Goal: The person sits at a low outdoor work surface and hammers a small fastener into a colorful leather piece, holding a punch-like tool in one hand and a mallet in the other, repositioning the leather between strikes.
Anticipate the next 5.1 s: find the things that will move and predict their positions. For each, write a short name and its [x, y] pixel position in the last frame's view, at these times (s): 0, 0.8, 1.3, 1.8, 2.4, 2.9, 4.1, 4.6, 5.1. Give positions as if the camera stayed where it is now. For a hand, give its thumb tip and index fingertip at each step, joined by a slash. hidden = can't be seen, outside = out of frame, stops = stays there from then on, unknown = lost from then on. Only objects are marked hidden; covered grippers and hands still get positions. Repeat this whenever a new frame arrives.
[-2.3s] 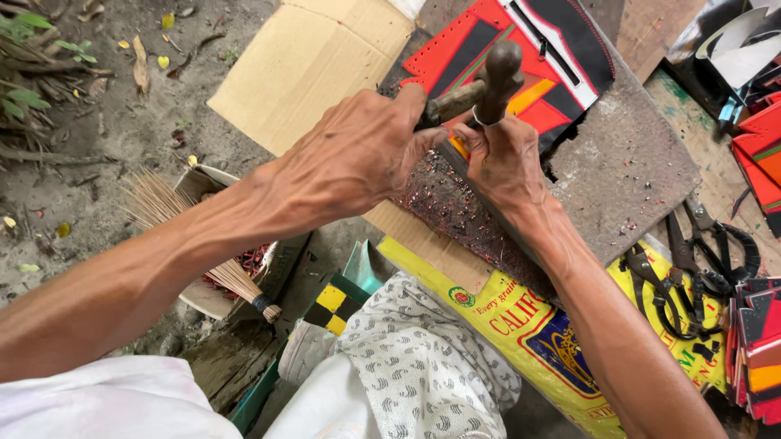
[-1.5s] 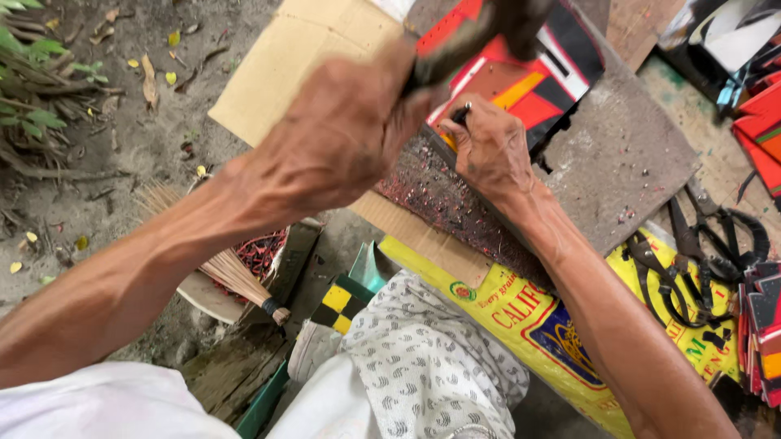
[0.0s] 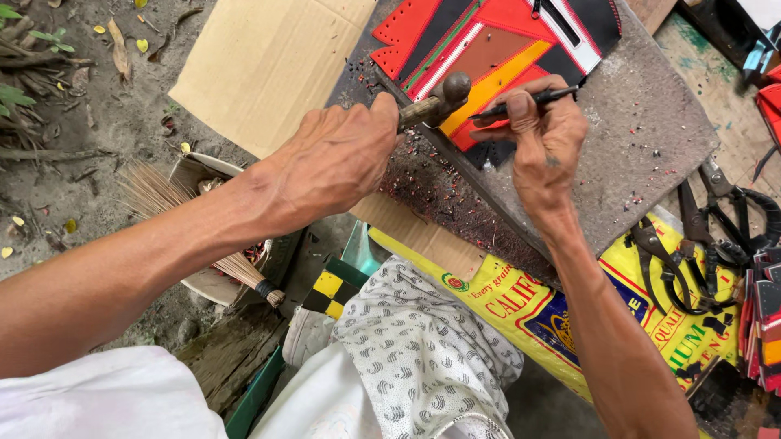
ball-peen hammer with wooden handle: [419, 111] [397, 70] [421, 66] [479, 2] [428, 50] [397, 76] [420, 115] [472, 62] [447, 76]
thin black metal punch: [525, 104] [484, 97] [475, 97] [465, 93] [458, 90] [458, 92] [490, 112] [474, 107] [463, 105]
left hand: [397, 139]/[370, 129] [388, 104]/[344, 105] [407, 105]/[364, 97] [435, 80]/[393, 66] [415, 81]/[383, 62] [384, 117]/[347, 115] [406, 145]/[374, 139] [444, 111]/[405, 95] [443, 107]/[405, 85]
right hand: [519, 92]/[511, 100] [470, 97]/[472, 101] [467, 100]/[470, 96] [450, 100]/[461, 94] [441, 99]/[461, 96] [451, 103]/[459, 95] [475, 111]/[480, 114] [461, 110]/[471, 104] [451, 108]/[465, 94]

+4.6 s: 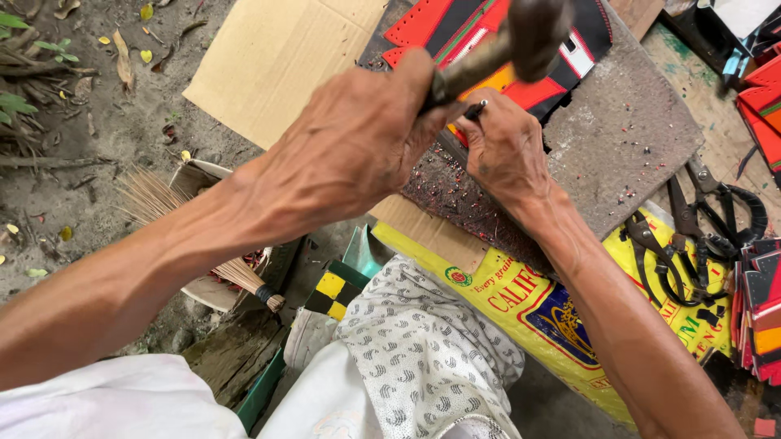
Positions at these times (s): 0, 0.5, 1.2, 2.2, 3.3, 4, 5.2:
ball-peen hammer with wooden handle: [473, 66] [450, 79] [409, 102] [421, 118] [413, 118] [411, 120] [494, 78]
thin black metal punch: [472, 112] [462, 111] [469, 114] [505, 125] [506, 141] [503, 141] [483, 122]
left hand: [448, 111]/[411, 97] [446, 108]/[411, 88] [399, 132]/[360, 126] [405, 148]/[376, 137] [399, 148]/[366, 138] [398, 145]/[366, 141] [479, 113]/[438, 96]
right hand: [460, 115]/[469, 109] [450, 114]/[464, 101] [457, 120]/[463, 111] [488, 126]/[486, 129] [489, 142]/[490, 146] [492, 143]/[487, 145] [468, 130]/[478, 126]

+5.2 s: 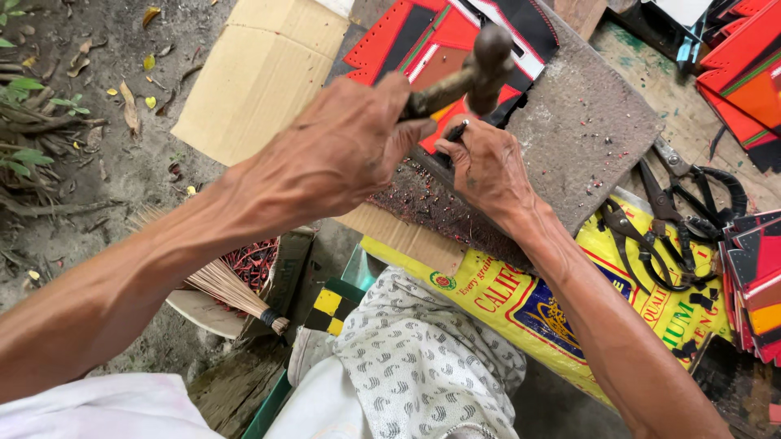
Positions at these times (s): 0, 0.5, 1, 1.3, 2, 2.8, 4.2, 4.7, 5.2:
ball-peen hammer with wooden handle: [443, 91] [451, 61] [451, 97] [394, 113] [398, 131] [395, 130] [442, 27] [386, 114] [393, 119]
thin black metal punch: [454, 133] [452, 137] [450, 137] [455, 139] [475, 139] [465, 140] [449, 128] [455, 132] [470, 129]
left hand: [432, 124]/[395, 113] [428, 115]/[394, 99] [444, 126]/[412, 116] [381, 141]/[351, 143] [384, 158]/[354, 154] [382, 157]/[354, 152] [446, 59]/[427, 44] [379, 139]/[348, 144] [379, 148]/[351, 144]
right hand: [441, 142]/[450, 137] [437, 147]/[448, 141] [437, 143]/[450, 139] [446, 147]/[450, 141] [459, 142]/[461, 146] [450, 142]/[453, 145] [436, 135]/[445, 132] [436, 135]/[450, 137] [457, 131]/[452, 136]

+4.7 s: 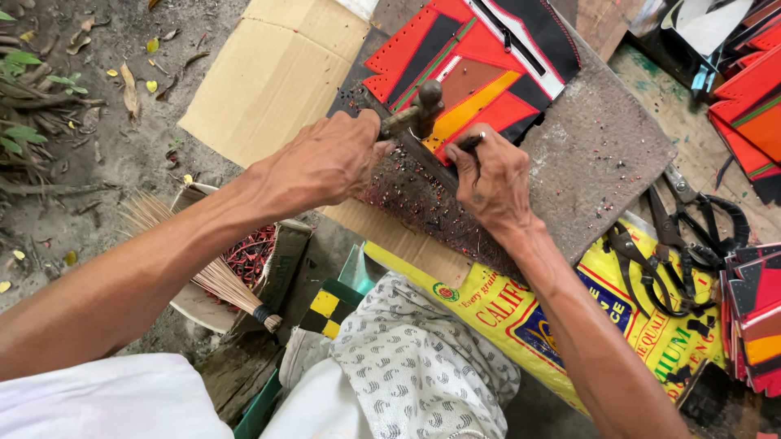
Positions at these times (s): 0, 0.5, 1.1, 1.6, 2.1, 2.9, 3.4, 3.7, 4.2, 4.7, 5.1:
ball-peen hammer with wooden handle: [400, 121] [406, 126] [407, 126] [420, 100] [482, 59] [432, 110] [418, 105] [392, 126] [375, 144] [355, 125] [389, 26]
thin black metal punch: [467, 143] [482, 140] [476, 143] [465, 137] [459, 131] [447, 130] [445, 132] [475, 126] [387, 298] [591, 88] [589, 224]
colorful leather panel with zipper: [473, 76] [473, 76] [473, 76] [473, 76] [473, 76] [473, 76] [473, 76] [473, 76] [473, 76] [476, 86] [484, 123]
thick gray work slab: [561, 146] [561, 146] [561, 146] [561, 146] [561, 146] [561, 146] [561, 146] [561, 146] [561, 146] [547, 168] [540, 140]
left hand: [391, 145]/[359, 148] [391, 154]/[362, 147] [393, 154]/[365, 145] [404, 130]/[374, 126] [454, 117]/[410, 105] [411, 136]/[378, 133] [407, 137]/[371, 137] [386, 151]/[358, 149] [377, 171]/[353, 175] [379, 145]/[374, 141] [412, 44]/[408, 38]
right hand: [448, 145]/[462, 147] [469, 142]/[464, 147] [463, 144]/[464, 147] [452, 142]/[458, 138] [444, 136]/[448, 132] [437, 136]/[448, 122] [436, 137]/[447, 124] [453, 123]/[464, 137] [386, 305]/[392, 303] [581, 76]/[580, 72] [601, 204]/[574, 214]

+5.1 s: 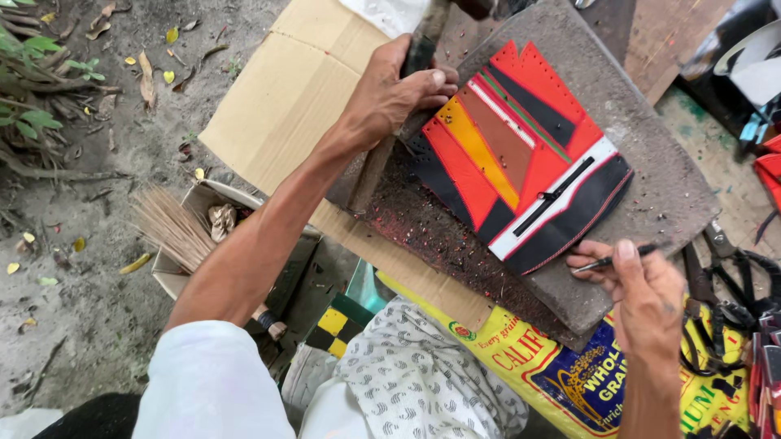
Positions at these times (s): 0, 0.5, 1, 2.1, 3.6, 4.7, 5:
ball-peen hammer with wooden handle: [422, 43] [445, 43] [414, 57] [453, 90] [405, 49] [448, 75] [457, 20]
thin black metal punch: [613, 260] [633, 250] [613, 219] [508, 166] [479, 126] [457, 117] [456, 118]
colorful leather panel with zipper: [519, 159] [530, 151] [530, 150] [545, 139] stops
left hand: [445, 64]/[441, 55] [462, 70]/[452, 66] [427, 89]/[420, 85] [448, 125]/[427, 104] [414, 86]/[393, 57] [431, 103]/[398, 91] [455, 105]/[432, 90]
right hand: [628, 240]/[597, 246] [641, 235]/[616, 240] [616, 209]/[598, 205] [505, 160]/[498, 159] [461, 121]/[464, 133] [439, 119]/[453, 123] [436, 120]/[449, 120]

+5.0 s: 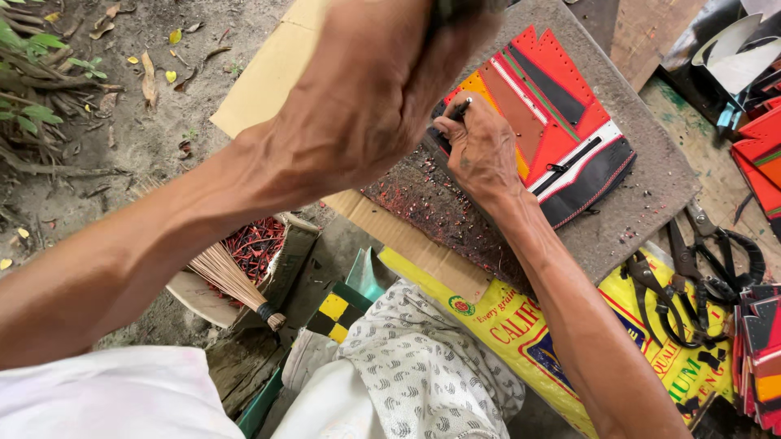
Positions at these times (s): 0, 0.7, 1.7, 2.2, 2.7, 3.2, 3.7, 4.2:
ball-peen hammer with wooden handle: [461, 7] [412, 114] [410, 115] [468, 82] [468, 73] [453, 81] [422, 86] [416, 124]
thin black metal punch: [456, 110] [476, 111] [475, 127] [470, 118] [468, 122] [460, 121] [457, 122] [495, 140]
left hand: [459, 85]/[437, 74] [404, 144]/[374, 139] [401, 143]/[371, 142] [457, 109]/[419, 84] [452, 111]/[415, 91] [441, 105]/[406, 87] [408, 116]/[372, 112] [398, 147]/[369, 145]
right hand: [438, 112]/[450, 112] [455, 106]/[466, 119] [458, 128]/[465, 135] [452, 120]/[462, 125] [450, 125]/[461, 130] [440, 122]/[453, 121] [441, 127]/[454, 121] [484, 132]/[479, 139]

